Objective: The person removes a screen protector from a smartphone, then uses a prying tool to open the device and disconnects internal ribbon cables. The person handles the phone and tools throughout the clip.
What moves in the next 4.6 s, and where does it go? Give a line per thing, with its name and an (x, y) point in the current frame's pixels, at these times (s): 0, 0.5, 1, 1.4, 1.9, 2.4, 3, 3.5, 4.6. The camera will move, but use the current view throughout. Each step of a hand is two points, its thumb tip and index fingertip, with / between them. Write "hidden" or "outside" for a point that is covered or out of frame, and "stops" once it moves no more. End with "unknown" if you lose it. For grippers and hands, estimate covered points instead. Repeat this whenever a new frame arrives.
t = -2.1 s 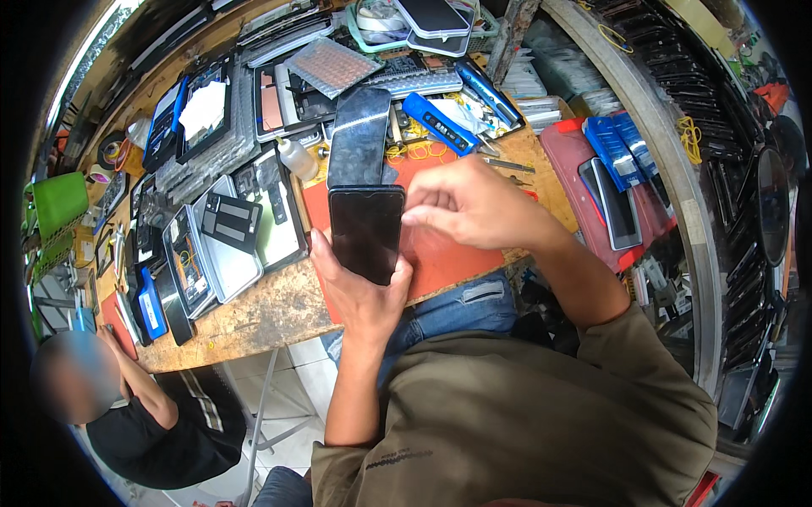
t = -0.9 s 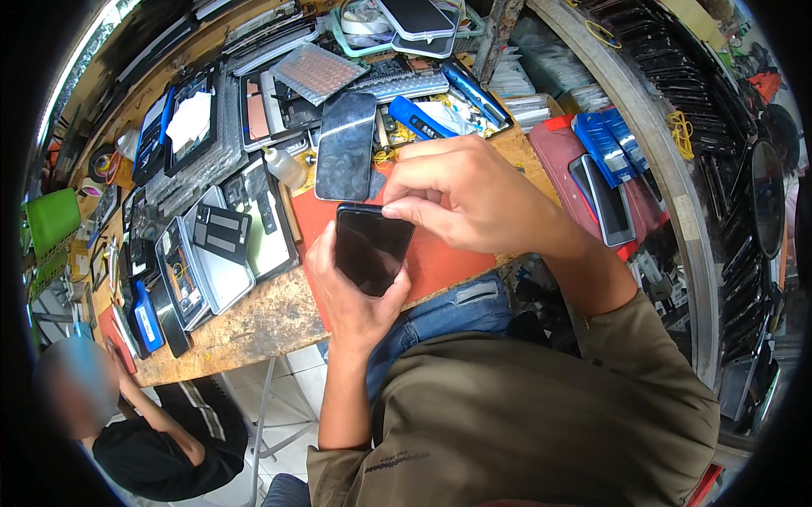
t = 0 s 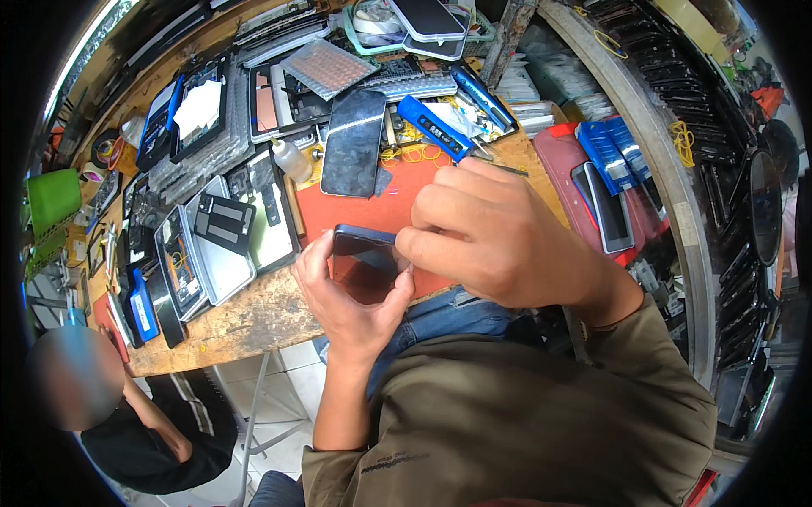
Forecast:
black smartphone with open back: (369, 261) (396, 237) (396, 238) (402, 241) (408, 233) (408, 240) (401, 246) (366, 255) (368, 291)
left hand: (402, 269)/(328, 232) (409, 258)/(361, 198) (411, 256)/(360, 202) (412, 258)/(367, 204) (412, 253)/(376, 195) (413, 258)/(375, 203) (412, 261)/(368, 211) (397, 266)/(318, 223) (419, 295)/(327, 269)
right hand: (431, 266)/(419, 245) (450, 232)/(437, 217) (448, 228)/(453, 218) (438, 217)/(429, 205) (443, 208)/(438, 199) (438, 209)/(442, 203) (435, 215)/(431, 209) (419, 253)/(411, 222) (426, 305)/(422, 293)

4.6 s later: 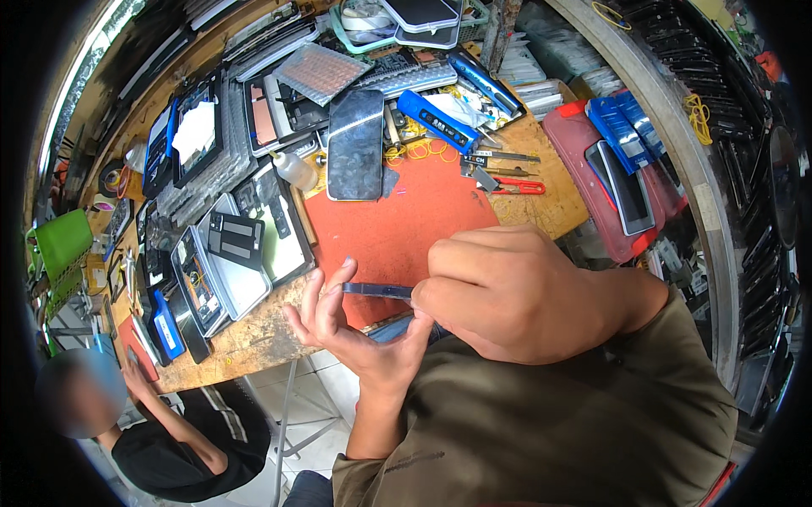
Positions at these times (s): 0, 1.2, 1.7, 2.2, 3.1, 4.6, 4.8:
black smartphone with open back: (381, 299) (370, 307) (379, 295) (399, 257) (392, 261) (382, 263) (382, 262)
clear plastic film: hidden hidden hidden hidden (467, 300) (388, 307) (387, 307)
left hand: (435, 296)/(338, 280) (416, 306)/(324, 293) (421, 300)/(339, 281) (397, 276)/(389, 239) (355, 289)/(351, 272) (360, 299)/(354, 274) (360, 299)/(353, 273)
right hand: (439, 311)/(433, 300) (436, 333)/(429, 317) (439, 319)/(451, 307) (458, 261)/(463, 257) (463, 268)/(452, 266) (392, 302)/(389, 280) (393, 299)/(390, 280)

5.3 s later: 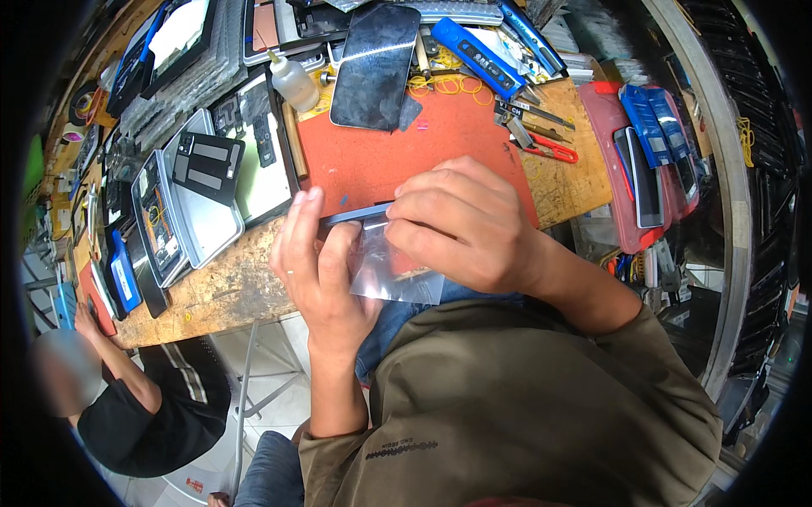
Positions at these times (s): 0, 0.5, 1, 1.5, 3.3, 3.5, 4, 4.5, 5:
black smartphone with open back: (383, 214) (374, 212) (356, 220) (365, 209) (386, 201) (378, 198) (384, 197) stops
clear plastic film: (396, 262) (378, 221) (358, 236) (367, 203) (430, 150) (436, 146) (449, 136) (433, 145) (442, 156)
left hand: (357, 246)/(349, 224) outside (319, 224)/(316, 205) (314, 212)/(318, 195) (300, 213)/(297, 198) (299, 214)/(294, 198) (294, 214)/(291, 197) (294, 216)/(291, 199) (300, 217)/(297, 196)
right hand: (408, 245)/(401, 226) (418, 209)/(402, 203) (383, 221)/(384, 211) (402, 194)/(401, 185) (453, 159)/(446, 150) (460, 160)/(454, 149) (456, 155)/(459, 156) (460, 169)/(469, 170) (466, 170)/(473, 165)

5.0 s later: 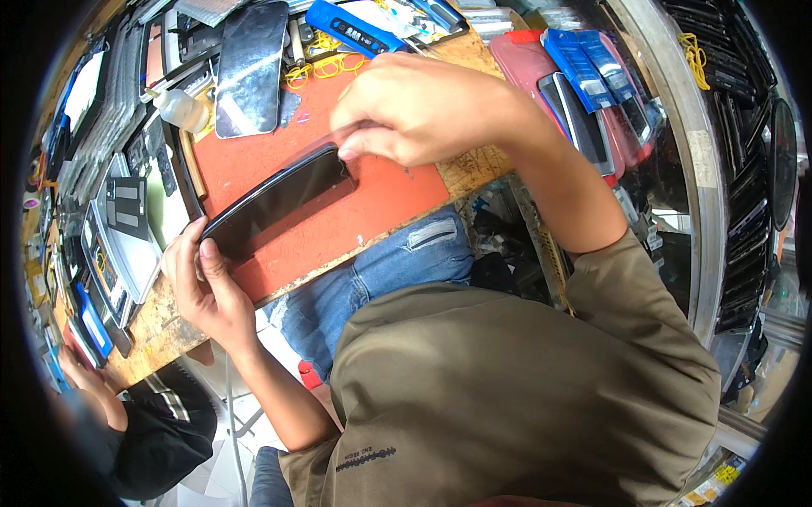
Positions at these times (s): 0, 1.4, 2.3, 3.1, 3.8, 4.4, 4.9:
black smartphone with open back: (280, 203) (292, 197) (297, 182) (320, 190) (222, 207) (237, 199) (289, 215)
clear plastic film: (324, 144) (405, 76) hidden hidden hidden hidden hidden
left hand: (208, 237)/(202, 217) (303, 225)/(266, 170) (331, 206)/(291, 145) (338, 196)/(305, 128) (168, 239)/(216, 154) (193, 230)/(177, 149) (236, 191)/(221, 156)
right hand: (351, 154)/(361, 146) (400, 85)/(415, 65) (248, 105)/(268, 103) (124, 236)/(127, 220) (296, 247)/(295, 252) (291, 268)/(258, 178) (319, 169)/(264, 229)

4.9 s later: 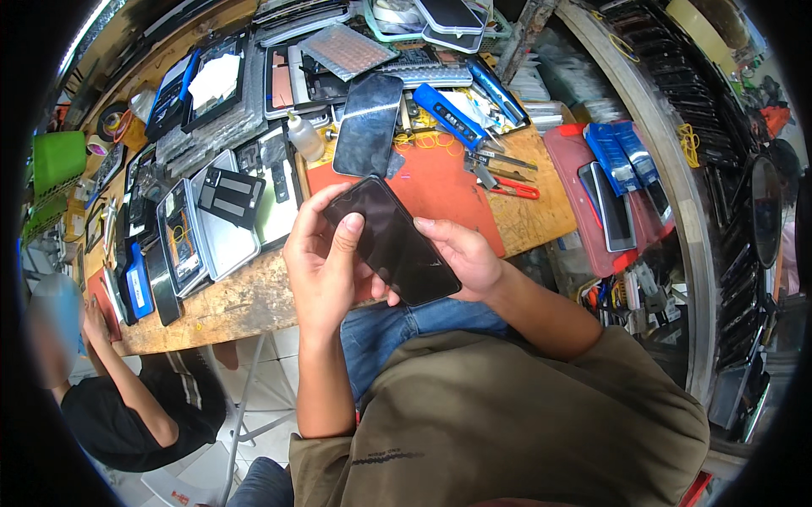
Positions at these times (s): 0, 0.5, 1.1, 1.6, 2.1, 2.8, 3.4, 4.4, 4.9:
black smartphone with open back: (391, 242) (421, 189) (414, 199) (408, 209) (402, 211) (402, 206) (391, 213) (394, 234) (394, 234)
left hand: (356, 214)/(342, 185) (431, 306)/(431, 282) (336, 268)/(295, 224) (426, 298)/(419, 256) (405, 273)/(387, 220) (395, 288)/(377, 243) (338, 300)/(333, 295) (439, 347)/(444, 339) (402, 310)/(408, 295)
right hand: (421, 214)/(368, 248) (461, 160)/(389, 165) (449, 174)/(385, 181) (447, 180)/(380, 189) (439, 182)/(377, 195) (439, 176)/(374, 186) (392, 236)/(384, 199) (491, 241)/(488, 224) (500, 163)/(504, 150)

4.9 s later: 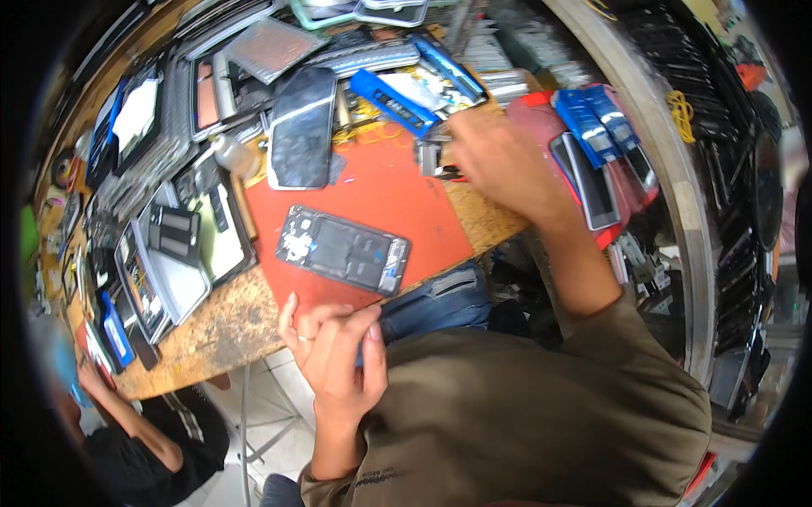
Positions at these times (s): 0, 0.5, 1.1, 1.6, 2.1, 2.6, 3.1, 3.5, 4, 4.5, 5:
black smartphone with open back: (343, 250) (342, 251) (340, 251) (332, 246) (339, 243) (326, 243) (349, 248) (349, 248) (351, 252) (353, 252) (324, 245)
small phone component: hidden hidden hidden hidden (398, 275) (289, 290) (201, 298) (154, 301) hidden hidden hidden
left hand: (367, 330)/(370, 313) (388, 299)/(367, 261) (391, 300)/(352, 250) (386, 286)/(360, 235) (383, 276)/(375, 264) (390, 265)/(382, 256) (356, 270)/(349, 264) (153, 277)/(147, 275) (348, 257)/(335, 243) (348, 250)/(346, 244) (389, 228)/(366, 176)
right hand: (458, 147)/(462, 132) (422, 216)/(424, 203) (396, 256)/(395, 241) (401, 291)/(387, 273) (420, 254)/(410, 249) (416, 246)/(411, 241) (407, 216)/(421, 199) (393, 224)/(405, 211) (398, 236)/(392, 225) (394, 228)/(394, 215) (391, 248)/(382, 224)

